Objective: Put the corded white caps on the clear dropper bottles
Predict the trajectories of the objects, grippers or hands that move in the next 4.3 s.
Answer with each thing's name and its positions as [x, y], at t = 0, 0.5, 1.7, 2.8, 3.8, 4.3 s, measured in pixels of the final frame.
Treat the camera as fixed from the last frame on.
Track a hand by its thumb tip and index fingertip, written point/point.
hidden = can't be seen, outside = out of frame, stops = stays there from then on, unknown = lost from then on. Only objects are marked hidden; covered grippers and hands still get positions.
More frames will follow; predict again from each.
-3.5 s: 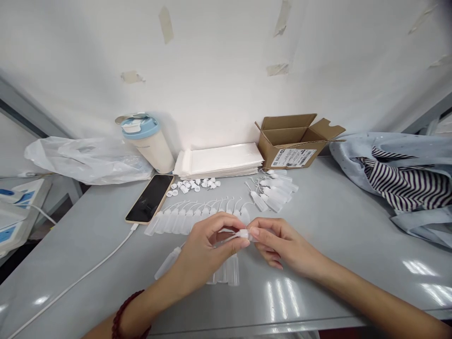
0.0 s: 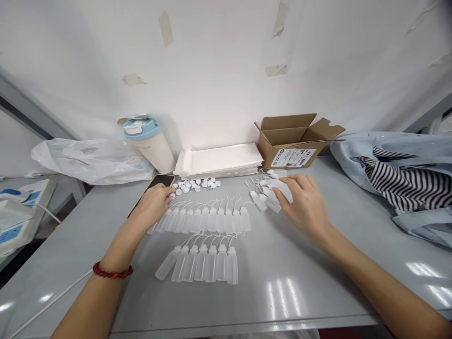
clear dropper bottle: [232, 267] [230, 267] [252, 251] [253, 240] [255, 241] [254, 232]
small white cap: [172, 195] [177, 194] [234, 233] [239, 236] [243, 239] [239, 231]
left hand: [169, 195]/[175, 194] [179, 195]/[173, 201] [236, 233]/[239, 236] [242, 232]/[241, 243] [240, 236]/[240, 254] [237, 231]/[239, 240]
right hand: [277, 188]/[277, 185] [234, 268]/[250, 276] [256, 255]/[255, 265] [244, 241]/[250, 241] [246, 241]/[250, 243] [250, 231]/[251, 229]

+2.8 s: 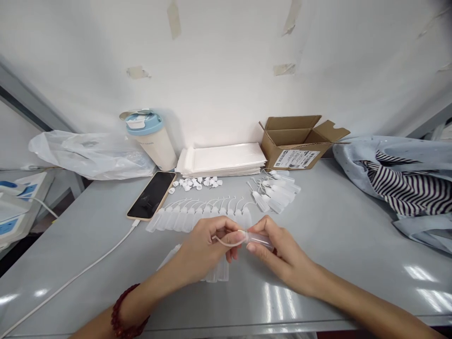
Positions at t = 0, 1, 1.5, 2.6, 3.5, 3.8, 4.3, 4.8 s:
clear dropper bottle: [258, 241] [260, 242] [259, 233] [253, 230] [263, 205] [285, 191] [282, 196] [278, 199]
small white cap: [243, 236] [246, 240] [243, 231] [238, 229] [250, 203] [273, 184] [269, 187] hidden
small white cap: hidden hidden hidden hidden hidden hidden [174, 191] [203, 199]
left hand: [246, 233]/[244, 243] [244, 236]/[243, 255] [241, 231]/[242, 240] [238, 233]/[231, 248] [201, 199]/[205, 201] [172, 188]/[175, 186] [176, 191]/[178, 190] [209, 202]/[206, 193]
right hand: [248, 242]/[253, 242] [251, 242]/[254, 244] [255, 232]/[255, 230] [254, 228]/[251, 238] [264, 210]/[254, 207] [280, 188]/[275, 183] [273, 195]/[272, 189] [249, 222]/[256, 227]

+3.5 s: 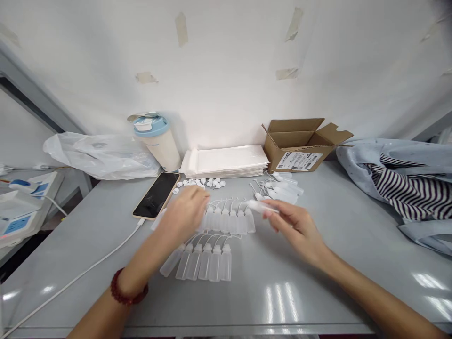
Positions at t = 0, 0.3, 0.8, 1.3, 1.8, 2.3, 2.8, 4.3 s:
clear dropper bottle: [266, 206] [286, 193] [282, 198] [279, 204] stops
clear dropper bottle: [250, 221] [250, 221] [250, 221] [251, 219] [254, 213] [252, 233] [251, 231] [264, 236]
small white cap: [252, 204] [276, 186] [271, 189] hidden hidden hidden hidden hidden
small white cap: hidden hidden [178, 192] [207, 200] [210, 201] [231, 212] [235, 217] [246, 236]
left hand: [205, 199]/[208, 202] [176, 188]/[179, 187] [180, 192]/[182, 191] [213, 203]/[210, 194] [215, 202]/[217, 196] [234, 211]/[233, 208] [237, 218]/[236, 214] [248, 244]/[242, 255]
right hand: [266, 211]/[257, 208] [283, 190]/[278, 185] [276, 196]/[274, 191] [251, 223]/[258, 229] [254, 219]/[260, 225] [255, 235]/[253, 244] [253, 225]/[256, 247] [253, 239]/[254, 247]

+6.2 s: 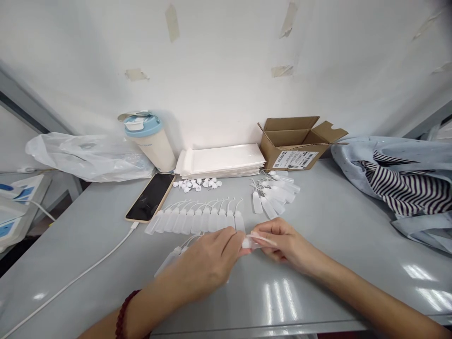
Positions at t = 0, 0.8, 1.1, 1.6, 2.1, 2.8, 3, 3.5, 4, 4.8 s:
clear dropper bottle: [258, 242] [257, 240] [261, 241] [257, 228] [295, 185] [292, 180] stops
clear dropper bottle: [239, 221] [239, 221] [239, 221] [239, 221] [239, 221] [243, 225] [241, 226] [249, 223] [255, 215] [251, 229]
small white cap: [246, 243] [243, 240] [245, 242] [246, 227] [285, 178] hidden hidden hidden hidden hidden
small white cap: hidden hidden hidden hidden hidden [198, 190] [197, 190] [206, 188] [217, 204] [236, 225]
left hand: [245, 249]/[240, 252] [244, 232]/[237, 268] [247, 250]/[239, 256] [238, 232]/[236, 231] [192, 189]/[199, 189] [196, 190]/[202, 190] [197, 191]/[199, 194] [207, 191]/[206, 189] [219, 208]/[217, 205] [240, 226]/[244, 226]
right hand: [250, 233]/[260, 254] [252, 249]/[245, 237] [253, 241]/[251, 252] [255, 222]/[253, 234] [288, 179]/[284, 174] [246, 225]/[238, 220] [242, 226]/[236, 221] [244, 225]/[249, 223] [251, 216]/[258, 225] [252, 223]/[246, 236]

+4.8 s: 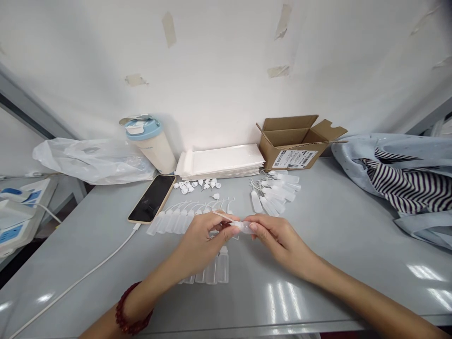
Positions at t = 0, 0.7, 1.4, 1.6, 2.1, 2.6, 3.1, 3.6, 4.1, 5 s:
clear dropper bottle: [247, 228] [246, 233] [250, 231] [253, 231] [251, 232] [253, 231] [253, 230] [254, 234] [278, 190] [277, 195]
small white cap: [235, 225] [238, 231] [240, 229] [242, 231] [239, 230] [242, 231] [241, 230] [240, 234] [267, 185] hidden
left hand: [239, 226]/[243, 226] [239, 226]/[229, 249] [241, 226]/[238, 243] [242, 233]/[244, 238] [241, 226]/[235, 246] [240, 227]/[234, 251] [240, 229]/[234, 253] [240, 239]/[234, 256] [219, 207]/[225, 207] [208, 199]/[218, 197]
right hand: [250, 223]/[245, 236] [251, 229]/[244, 238] [250, 220]/[247, 233] [250, 217]/[252, 233] [248, 227]/[248, 230] [254, 232]/[245, 232] [253, 229]/[245, 232] [251, 229]/[246, 243] [275, 191]/[269, 188] [233, 272]/[224, 270]

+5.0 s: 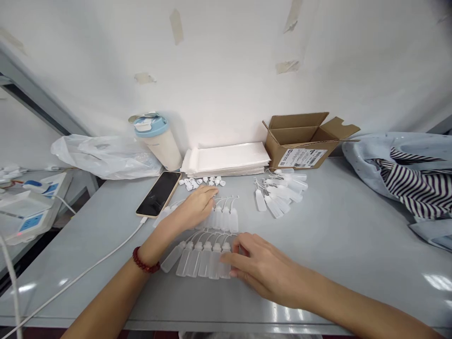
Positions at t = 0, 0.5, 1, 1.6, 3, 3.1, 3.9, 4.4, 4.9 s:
clear dropper bottle: [225, 262] [231, 259] [247, 259] [259, 250] [250, 231] [250, 229] [254, 230] [254, 234] [253, 230]
small white cap: [214, 194] [211, 195] [213, 194] [216, 200] [240, 230] [239, 227] [242, 229] [243, 235] [240, 229]
left hand: [212, 196]/[222, 195] [212, 196]/[217, 196] [215, 195]/[215, 192] [217, 197]/[217, 195] [243, 231]/[246, 233] [244, 228]/[244, 229] [246, 230]/[247, 235] [244, 239]/[241, 248] [243, 227]/[232, 253]
right hand: [235, 269]/[226, 266] [234, 271]/[236, 279] [245, 266]/[251, 258] [252, 244]/[258, 255] [250, 227]/[246, 242] [252, 228]/[245, 236] [254, 229]/[246, 232] [253, 228]/[249, 241] [253, 240]/[248, 228]

